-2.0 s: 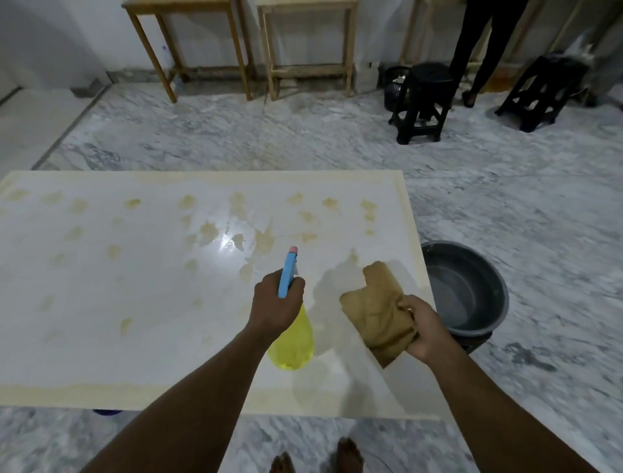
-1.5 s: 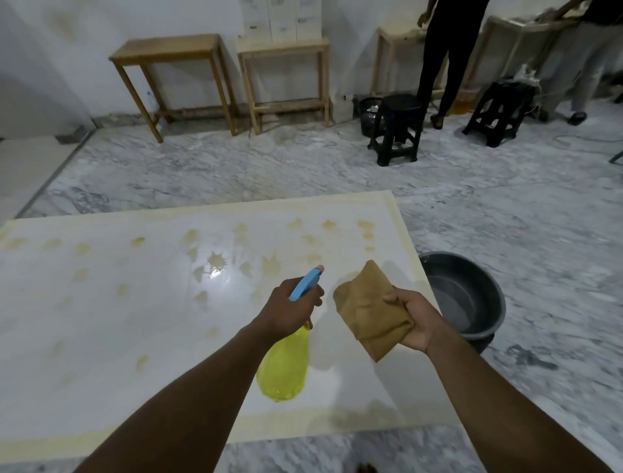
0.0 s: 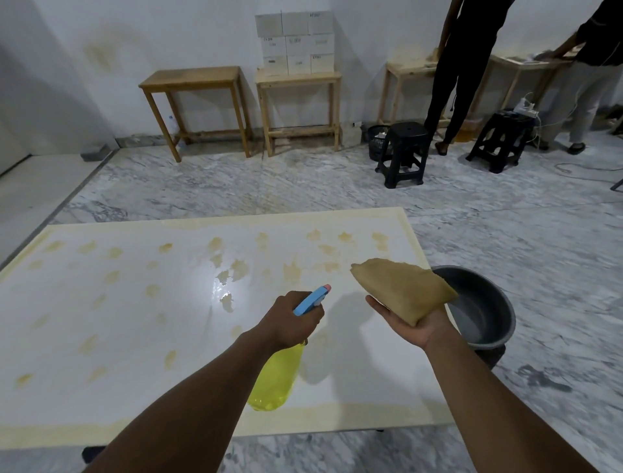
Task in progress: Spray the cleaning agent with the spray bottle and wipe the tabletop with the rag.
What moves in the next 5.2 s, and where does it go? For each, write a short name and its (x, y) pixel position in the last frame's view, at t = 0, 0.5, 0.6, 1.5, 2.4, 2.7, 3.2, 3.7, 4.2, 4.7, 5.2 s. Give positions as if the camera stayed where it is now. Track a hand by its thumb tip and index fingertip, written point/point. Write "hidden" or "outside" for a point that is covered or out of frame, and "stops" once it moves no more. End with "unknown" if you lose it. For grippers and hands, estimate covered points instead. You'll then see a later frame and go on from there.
yellow spray bottle with blue trigger head: (279, 364) (294, 363) (293, 358) (314, 320) (316, 295) (320, 310) (287, 382) (307, 299) (286, 333) (266, 283) (266, 284)
tan cleaning rag: (404, 288) (407, 294) (409, 292) (420, 280) (370, 238) (367, 292) (380, 348) (377, 237) (355, 343) (354, 230) (329, 247)
left hand: (317, 304)/(313, 316) (351, 313)/(347, 321) (355, 308)/(349, 318) (371, 275)/(352, 288) (339, 254)/(335, 262) (350, 264)/(354, 266) (327, 304)/(331, 293) (336, 250)/(341, 242) (323, 277)/(327, 278) (296, 235)/(301, 231) (287, 239)/(289, 248)
right hand: (392, 276)/(386, 269) (425, 276)/(398, 271) unknown

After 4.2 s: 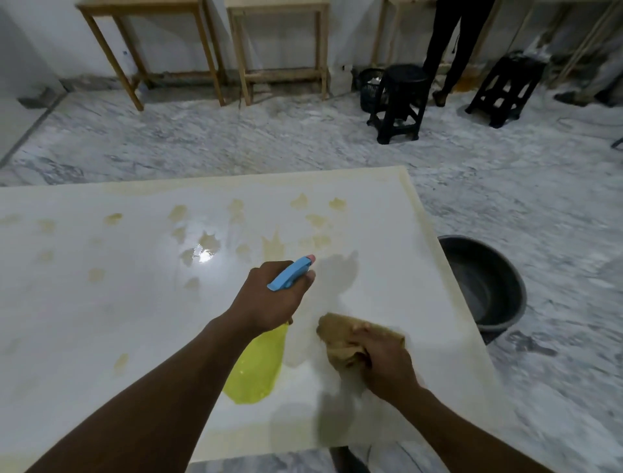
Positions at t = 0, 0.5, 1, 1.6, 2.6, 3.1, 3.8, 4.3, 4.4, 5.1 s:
yellow spray bottle with blue trigger head: (260, 348) (229, 280) (234, 273) (135, 436) (188, 296) outside (98, 347) (99, 311) (95, 317) outside
tan cleaning rag: (350, 339) (349, 195) (317, 216) (299, 335) (275, 224) (267, 372) (249, 226) (230, 206) (230, 226) (197, 395)
left hand: (311, 268)/(316, 267) (272, 208)/(278, 202) (262, 211)/(264, 222) (194, 309)/(204, 306) (221, 230)/(221, 240) (142, 381)/(155, 379) (145, 258)/(154, 269) (134, 241)/(136, 257) (131, 244)/(135, 260) (18, 429)/(30, 440)
right hand: (361, 358)/(346, 342) (353, 195)/(348, 191) (322, 234)/(312, 228) (305, 336)/(304, 335) (276, 239)/(270, 233) (279, 408)/(260, 381) (257, 229)/(254, 230) (237, 222)/(228, 215) (239, 241)/(227, 231) (224, 422)/(210, 411)

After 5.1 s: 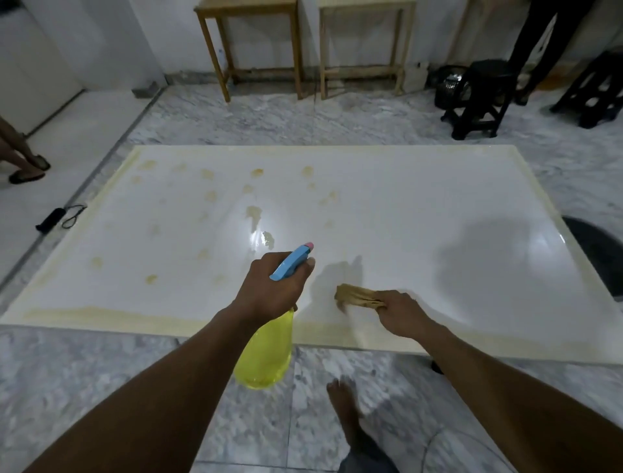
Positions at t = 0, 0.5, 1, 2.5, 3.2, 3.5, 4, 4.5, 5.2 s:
yellow spray bottle with blue trigger head: (269, 335) (273, 216) (264, 209) (225, 207) (224, 222) (188, 275) (145, 287) (185, 207) (157, 246)
tan cleaning rag: (358, 296) (362, 178) (343, 173) (324, 149) (314, 193) (312, 253) (292, 257) (287, 134) (279, 231)
left hand: (312, 257)/(317, 266) (306, 163)/(310, 163) (290, 166)/(286, 180) (259, 159)/(258, 173) (257, 177)/(254, 191) (231, 218)/(225, 235) (191, 217)/(193, 234) (217, 163)/(217, 176) (198, 197)/(202, 207)
right hand: (383, 317)/(369, 310) (367, 178)/(366, 181) (347, 186)/(339, 180) (328, 151)/(325, 154) (321, 207)/(307, 196) (317, 270)/(303, 257) (297, 251)/(295, 254) (293, 140)/(290, 140) (285, 249)/(271, 238)

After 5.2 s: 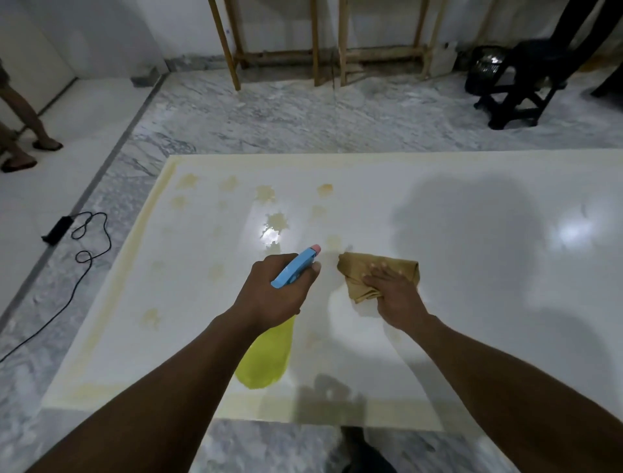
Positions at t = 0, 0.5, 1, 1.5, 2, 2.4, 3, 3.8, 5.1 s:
yellow spray bottle with blue trigger head: (270, 339) outside (220, 275) (222, 256) (146, 424) (124, 389) (166, 247) (24, 467) (61, 301)
tan cleaning rag: (374, 273) (379, 361) (344, 185) (322, 200) (318, 335) (307, 339) (261, 164) (260, 359) (236, 217)
left hand: (317, 262)/(318, 272) (261, 382)/(271, 392) (268, 208)/(271, 215) (261, 203)/(258, 217) (211, 327)/(218, 335) (181, 294)/(196, 293) (204, 189)/(206, 200) (102, 365)/(108, 375) (114, 240)/(122, 248)
right hand: (385, 298)/(363, 281) (385, 378)/(375, 362) (346, 184)/(345, 186) (332, 220)/(317, 209) (324, 369)/(306, 340) (317, 338)/(313, 341) (274, 172)/(268, 172) (261, 391)/(252, 358) (235, 242)/(231, 220)

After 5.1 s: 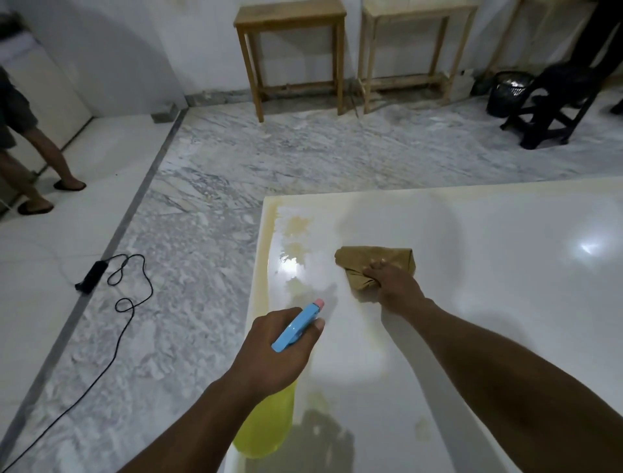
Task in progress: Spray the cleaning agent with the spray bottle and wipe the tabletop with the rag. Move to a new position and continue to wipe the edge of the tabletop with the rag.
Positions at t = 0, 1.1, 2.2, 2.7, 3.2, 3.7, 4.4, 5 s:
yellow spray bottle with blue trigger head: (269, 406) (218, 454) outside outside (139, 323) (134, 318) outside (83, 447)
tan cleaning rag: (370, 264) (363, 331) (337, 398) (335, 446) (289, 201) (301, 232) (299, 430) (264, 361)
left hand: (319, 316)/(309, 322) (278, 343)/(285, 344) (218, 404)/(222, 419) (148, 437)/(149, 456) (192, 253)/(185, 272) (185, 263)/(174, 280) (104, 466)/outside (185, 373)/(172, 382)
right hand: (375, 294)/(363, 268) (370, 335)/(362, 323) (339, 434)/(327, 393) (350, 446)/(340, 443) (303, 207)/(298, 211) (300, 249)/(293, 233) (297, 457)/(288, 423) (274, 356)/(277, 338)

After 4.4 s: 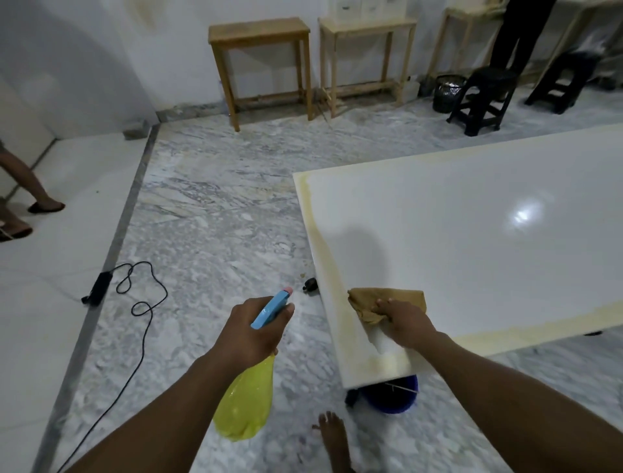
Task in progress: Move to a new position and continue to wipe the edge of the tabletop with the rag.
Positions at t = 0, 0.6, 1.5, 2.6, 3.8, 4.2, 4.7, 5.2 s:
yellow spray bottle with blue trigger head: (248, 381) (283, 286) (272, 213) (237, 206) (246, 260) (250, 317) (261, 370) (257, 393)
tan cleaning rag: (382, 303) (366, 241) (344, 187) (301, 174) (314, 221) (328, 265) (347, 319) (352, 369)
left hand: (291, 304)/(281, 320) (340, 231)/(325, 245) (321, 177)/(302, 186) (269, 182)/(259, 191) (285, 229)/(273, 239) (294, 279)/(282, 289) (311, 322)/(298, 332) (313, 342)/(294, 353)
right hand: (385, 318)/(371, 304) (377, 231)/(368, 229) (350, 178)/(348, 180) (296, 176)/(300, 167) (305, 229)/(310, 214) (316, 277)/(322, 259) (332, 336)/(338, 312) (350, 404)/(346, 367)

